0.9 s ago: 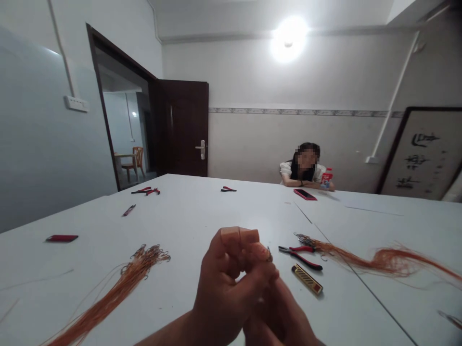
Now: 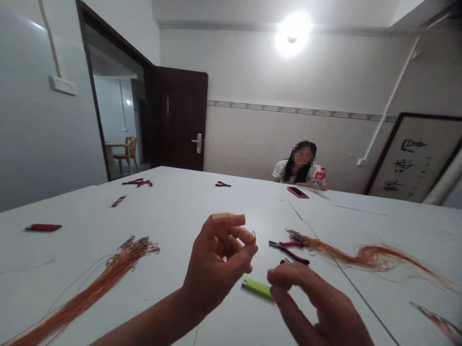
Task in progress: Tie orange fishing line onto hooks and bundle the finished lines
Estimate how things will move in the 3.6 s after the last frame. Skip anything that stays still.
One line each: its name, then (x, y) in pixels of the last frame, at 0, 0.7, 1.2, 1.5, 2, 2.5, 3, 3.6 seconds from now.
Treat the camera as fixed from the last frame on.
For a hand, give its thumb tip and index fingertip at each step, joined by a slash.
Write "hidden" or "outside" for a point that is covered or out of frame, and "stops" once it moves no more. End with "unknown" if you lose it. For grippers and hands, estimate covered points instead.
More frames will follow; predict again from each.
fishing hook with orange line: (253, 238) (279, 266) (275, 261) (274, 259) (276, 258) (281, 270) (283, 266) (279, 268)
left hand: (252, 246)/(242, 223) (276, 275)/(272, 247) (275, 268)/(265, 242) (275, 268)/(266, 242) (277, 269)/(269, 243) (276, 275)/(278, 258) (274, 277)/(280, 270) (274, 276)/(271, 267)
right hand: (277, 287)/(271, 282) (288, 271)/(285, 280) unknown

